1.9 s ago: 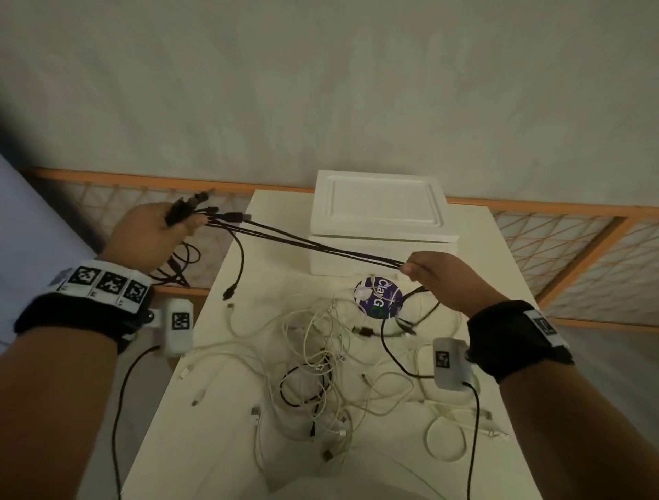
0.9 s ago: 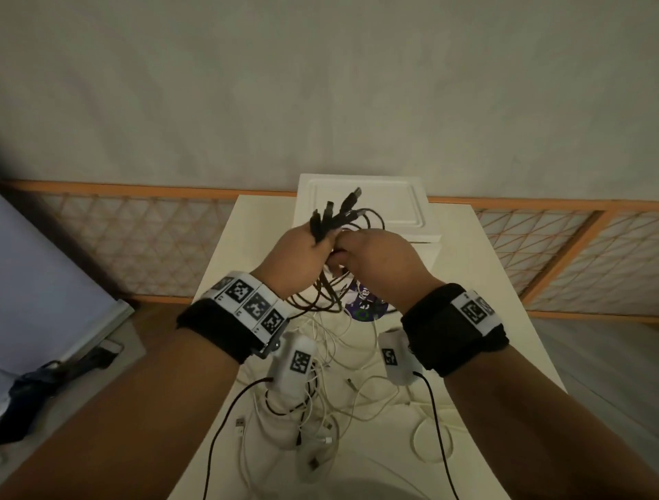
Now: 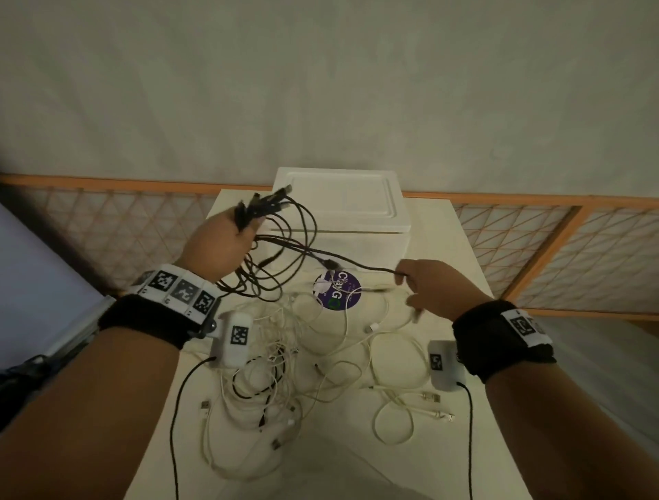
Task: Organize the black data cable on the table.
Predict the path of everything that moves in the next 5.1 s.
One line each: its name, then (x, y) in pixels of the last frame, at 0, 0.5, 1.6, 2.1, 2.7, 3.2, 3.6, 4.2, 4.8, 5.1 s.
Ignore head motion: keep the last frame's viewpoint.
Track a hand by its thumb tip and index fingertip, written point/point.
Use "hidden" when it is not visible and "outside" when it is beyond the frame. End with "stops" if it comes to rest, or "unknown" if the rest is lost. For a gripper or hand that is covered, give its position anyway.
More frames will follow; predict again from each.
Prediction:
bundle of black data cables: (280, 247) (206, 218) (357, 270) (299, 299) (301, 313) (330, 369) (330, 388) (317, 355) (306, 354) (304, 348)
white data cable: (391, 345) (391, 345) (391, 345) (391, 345) (391, 345) (391, 345) (372, 330) (301, 279) (283, 297) (276, 300)
left hand: (261, 213)/(254, 234) (179, 178)/(173, 198) (354, 252)/(341, 229) (311, 260)/(305, 239) (247, 262)/(232, 279) (227, 312)/(230, 335) (272, 318)/(262, 334) (299, 288)/(299, 291) (284, 294)/(292, 292) (266, 288)/(276, 286)
right hand: (412, 299)/(401, 285) (472, 325)/(457, 327) (513, 210)/(516, 211) (280, 314)/(281, 284) (323, 321)/(339, 316) (423, 322)/(448, 336) (383, 325)/(371, 317) (305, 281)/(306, 282) (288, 284)/(290, 290) (284, 297)/(283, 292)

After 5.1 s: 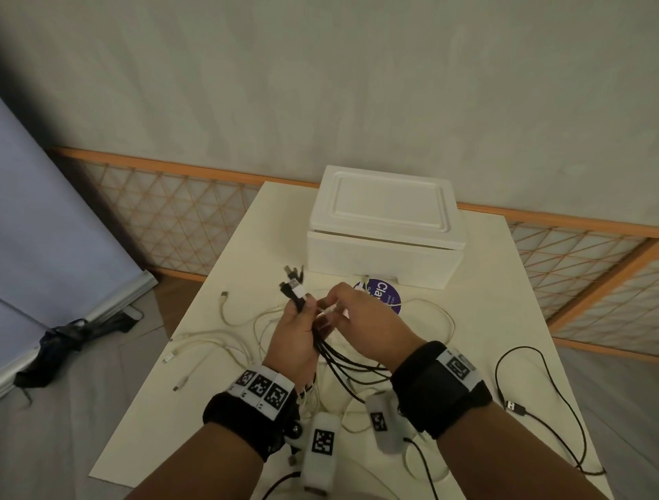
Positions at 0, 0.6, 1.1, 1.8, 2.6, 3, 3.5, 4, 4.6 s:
bundle of black data cables: (345, 366) (338, 382) (345, 360) (341, 384) (318, 364) (339, 378) (302, 367) (313, 376) (264, 458)
white data cable: (321, 311) (290, 317) (327, 272) (365, 236) (326, 366) (385, 315) (348, 352) (313, 386) (260, 451)
white data cable: hidden hidden hidden hidden hidden hidden hidden (294, 449) (264, 423)
left hand: (310, 296)/(321, 295) (329, 303)/(327, 294) (338, 274)/(336, 284) (320, 321)/(313, 317) (295, 274)/(288, 307) (250, 295)/(247, 325) (291, 311)/(292, 317) (202, 350)/(189, 362) (200, 386)/(194, 406)
right hand: (329, 309)/(328, 303) (329, 302)/(327, 300) (369, 264)/(368, 245) (418, 195)/(405, 188) (328, 361)/(322, 334) (419, 264)/(426, 265) (297, 391)/(295, 335) (402, 371)/(431, 368) (265, 429)/(270, 414)

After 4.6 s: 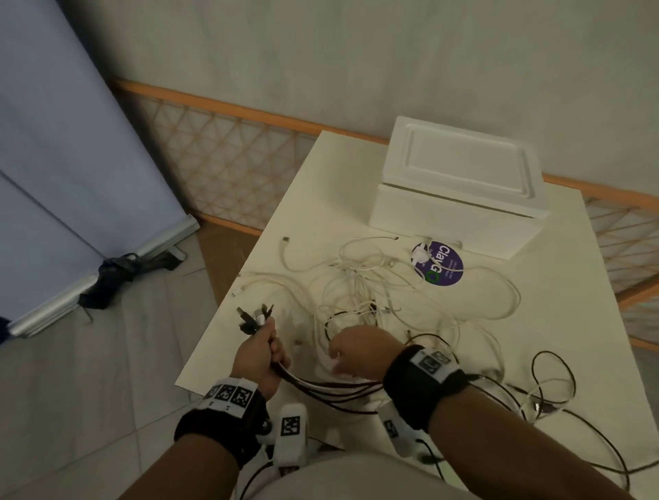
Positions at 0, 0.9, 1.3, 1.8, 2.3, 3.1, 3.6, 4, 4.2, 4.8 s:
bundle of black data cables: (335, 392) (324, 376) (339, 361) (342, 356) (352, 357) (393, 345) (379, 344) (389, 324) (383, 341) (394, 352)
white data cable: (335, 361) (311, 301) (345, 304) (337, 305) (355, 321) (377, 288) (448, 215) (517, 231) (506, 148) (566, 229)
left hand: (274, 320)/(271, 337) (305, 304)/(307, 304) (328, 280)/(330, 287) (313, 260)/(319, 295) (256, 272)/(265, 299) (390, 250)/(393, 249) (390, 278)/(386, 274) (382, 233)/(384, 239) (382, 260)/(382, 259) (332, 273)/(324, 282)
right hand: (335, 366)/(337, 354) (306, 303)/(306, 297) (330, 266)/(331, 253) (334, 294)/(335, 303) (388, 307)/(401, 322) (386, 311)/(377, 296) (442, 207)/(445, 194) (389, 258)/(386, 261) (451, 211)/(446, 203) (589, 209)/(560, 214)

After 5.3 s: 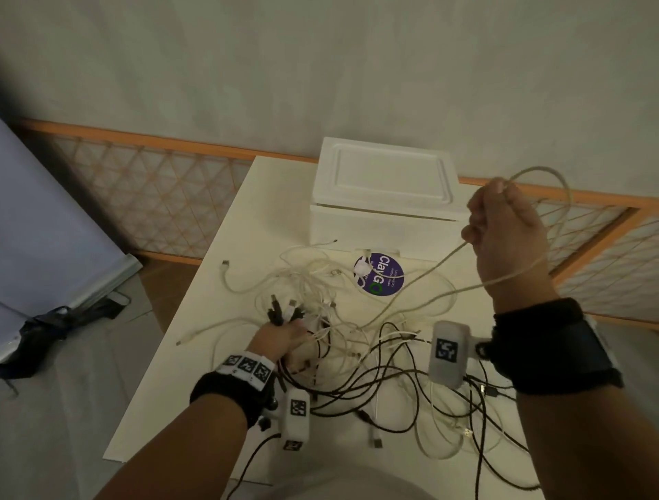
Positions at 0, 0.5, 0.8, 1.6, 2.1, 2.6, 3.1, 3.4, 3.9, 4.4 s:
bundle of black data cables: (355, 387) (367, 401) (365, 376) (303, 351) (327, 363) (338, 314) (312, 314) (312, 324) (316, 382) (302, 389)
white data cable: (484, 227) (472, 225) (457, 252) (487, 336) (494, 334) (503, 327) (495, 325) hidden hidden hidden
left hand: (311, 315)/(304, 329) (347, 338)/(339, 353) (313, 304)/(315, 308) (288, 300)/(301, 292) (239, 311)/(238, 323) (300, 325)/(298, 323) (279, 254)/(287, 287) (185, 273)/(196, 294) (293, 312)/(297, 322) (296, 321)/(314, 337)
right hand: (490, 185)/(478, 201) (491, 170)/(479, 196) (508, 253)/(508, 247) (292, 351)/(291, 356) (327, 371)/(334, 385) (330, 320)/(344, 334) (302, 331)/(312, 334) (384, 338)/(399, 336) (291, 319)/(297, 266) (244, 333)/(241, 283)

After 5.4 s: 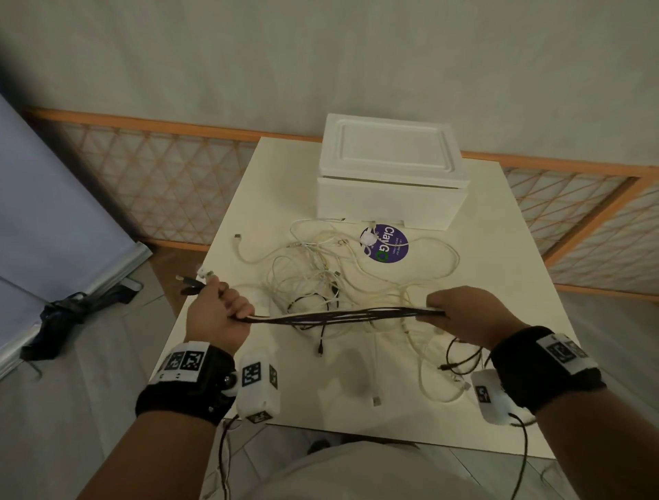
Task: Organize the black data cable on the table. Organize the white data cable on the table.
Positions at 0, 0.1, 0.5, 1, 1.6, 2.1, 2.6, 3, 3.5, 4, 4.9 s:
bundle of black data cables: (340, 316) (340, 324) (350, 348) (396, 354) (403, 350) (385, 357) (379, 328) (402, 396) (396, 425) (377, 405) (364, 377)
white data cable: (374, 361) (374, 361) (374, 361) (374, 361) (374, 361) (374, 361) (374, 361) (374, 361) (374, 361) (372, 342) (368, 317)
left hand: (215, 275)/(222, 291) (217, 285)/(221, 303) (200, 320)/(202, 337) (243, 323)/(245, 341) (237, 314)/(242, 329) (255, 313)/(256, 330) (279, 268)/(290, 296) (297, 358)/(298, 368) (329, 345)/(335, 372) (328, 334)/(333, 329) (323, 303)/(334, 310)
right hand: (418, 313)/(438, 314) (428, 317)/(448, 318) (491, 343)/(501, 337) (532, 331)/(523, 323) (597, 283)/(597, 292) (541, 310)/(542, 262) (415, 335)/(414, 329) (454, 350)/(488, 364) (396, 382)/(385, 378) (373, 368)/(373, 365) (399, 344)/(392, 348)

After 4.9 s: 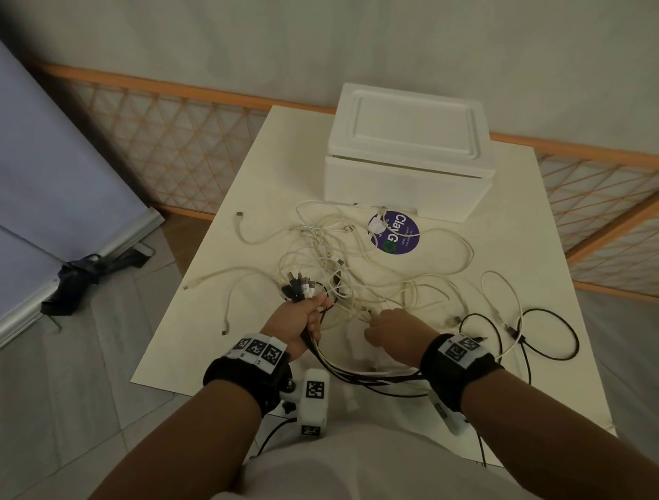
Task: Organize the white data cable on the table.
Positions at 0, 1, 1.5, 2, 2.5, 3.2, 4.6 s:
bundle of black data cables: (355, 376) (343, 343) (328, 327) (324, 310) (328, 295) (338, 299) (338, 292)
white data cable: (366, 314) (298, 282) (298, 275) (285, 231) (261, 197) (294, 169) hidden
left hand: (320, 295)/(331, 304) (327, 278)/(329, 278) (269, 265)/(250, 282) (322, 240)/(321, 241) (329, 224)/(332, 207) (327, 225)/(331, 223) (326, 212)/(327, 248)
right hand: (398, 342)/(389, 346) (317, 266)/(335, 265) (372, 254)/(380, 257) (336, 218)/(335, 212) (337, 209)/(335, 214) (331, 242)/(321, 235) (329, 315)/(327, 284)

